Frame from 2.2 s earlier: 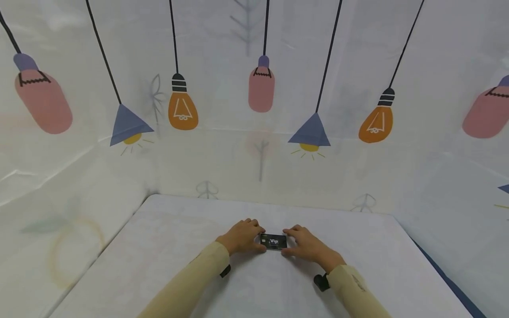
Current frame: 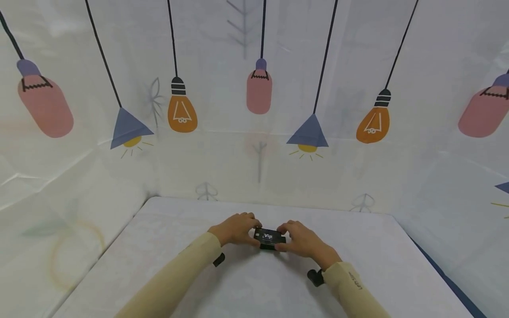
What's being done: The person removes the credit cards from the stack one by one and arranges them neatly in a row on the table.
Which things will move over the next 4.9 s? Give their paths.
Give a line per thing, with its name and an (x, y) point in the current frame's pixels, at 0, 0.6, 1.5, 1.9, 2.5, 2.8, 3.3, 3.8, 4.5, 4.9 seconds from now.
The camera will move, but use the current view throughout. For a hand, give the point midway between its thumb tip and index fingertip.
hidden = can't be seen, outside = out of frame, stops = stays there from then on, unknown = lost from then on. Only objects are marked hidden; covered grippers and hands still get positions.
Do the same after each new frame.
black VIP card: (269, 236) (245, 237) (207, 253) (201, 254) (197, 257) (196, 258) (196, 259) (197, 259) (192, 260) (192, 260)
left hand: (260, 240) (237, 241) (199, 257) (193, 258) (187, 263) (186, 264) (186, 264) (186, 264) (206, 248) (218, 244)
right hand: (277, 244) (254, 244) (218, 258) (210, 260) (204, 263) (205, 264) (204, 264) (205, 264) (220, 250) (234, 246)

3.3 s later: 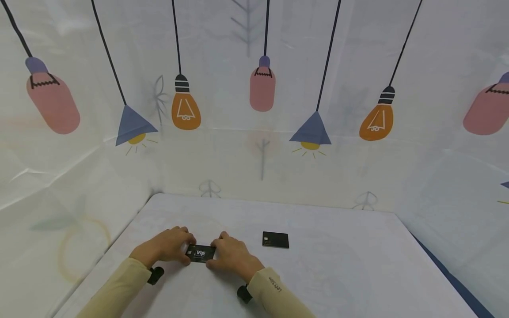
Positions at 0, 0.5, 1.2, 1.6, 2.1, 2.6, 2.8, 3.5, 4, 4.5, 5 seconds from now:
left hand: (190, 259) (190, 259) (210, 244) (221, 240) (239, 237) (250, 237) (254, 239) (267, 240) (269, 243) stops
right hand: (208, 260) (208, 259) (224, 246) (237, 243) (249, 235) (265, 235) (272, 236) (286, 243) stops

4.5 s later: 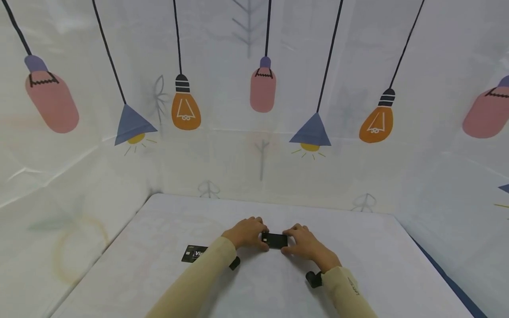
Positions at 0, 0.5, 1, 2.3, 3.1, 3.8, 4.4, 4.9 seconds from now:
plain black chip card: (274, 240) (275, 240) (275, 240) (261, 236) (254, 237) (247, 239) (240, 243) (233, 245)
left hand: (269, 245) (269, 245) (270, 245) (256, 238) (246, 239) (240, 242) (232, 245) (226, 248)
right hand: (283, 246) (284, 246) (284, 246) (271, 242) (262, 242) (256, 246) (248, 249) (242, 251)

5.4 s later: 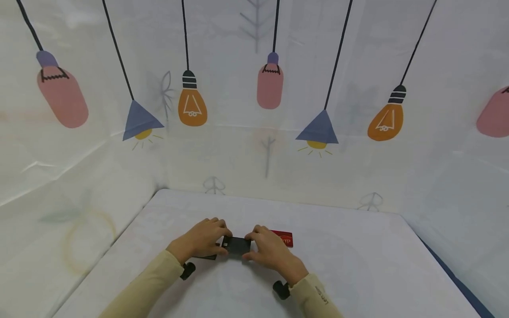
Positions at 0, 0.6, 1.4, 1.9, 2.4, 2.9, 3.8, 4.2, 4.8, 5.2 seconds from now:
left hand: (229, 249) (226, 255) (226, 258) (225, 258) (226, 258) (226, 258) (233, 249) (237, 245) (250, 243) (258, 242)
right hand: (243, 253) (241, 258) (241, 261) (241, 260) (242, 260) (242, 260) (248, 255) (257, 246) (271, 242) (280, 239)

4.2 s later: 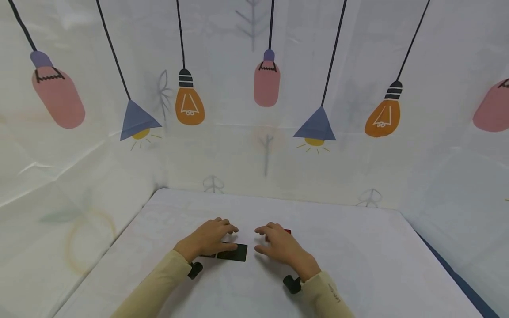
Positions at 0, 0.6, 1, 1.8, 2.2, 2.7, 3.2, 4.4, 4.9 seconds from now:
left hand: (236, 243) (249, 240) (257, 240) (271, 237) stops
right hand: (255, 244) (269, 239) (278, 237) (290, 240) stops

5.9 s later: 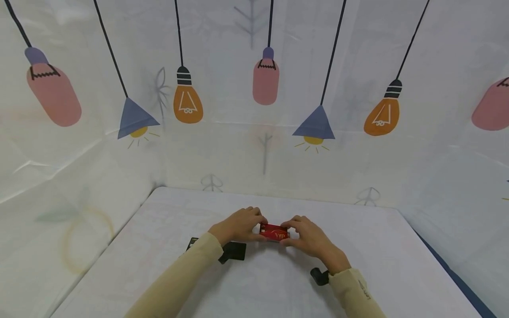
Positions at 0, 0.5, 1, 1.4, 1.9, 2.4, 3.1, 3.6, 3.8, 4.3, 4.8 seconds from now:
red VIP card: (274, 232) (270, 236) (266, 241) (264, 245) (263, 249) (262, 252) stops
left hand: (267, 236) (263, 239) (258, 244) (256, 248) (256, 253) stops
right hand: (282, 239) (279, 243) (275, 248) (272, 251) (271, 257) stops

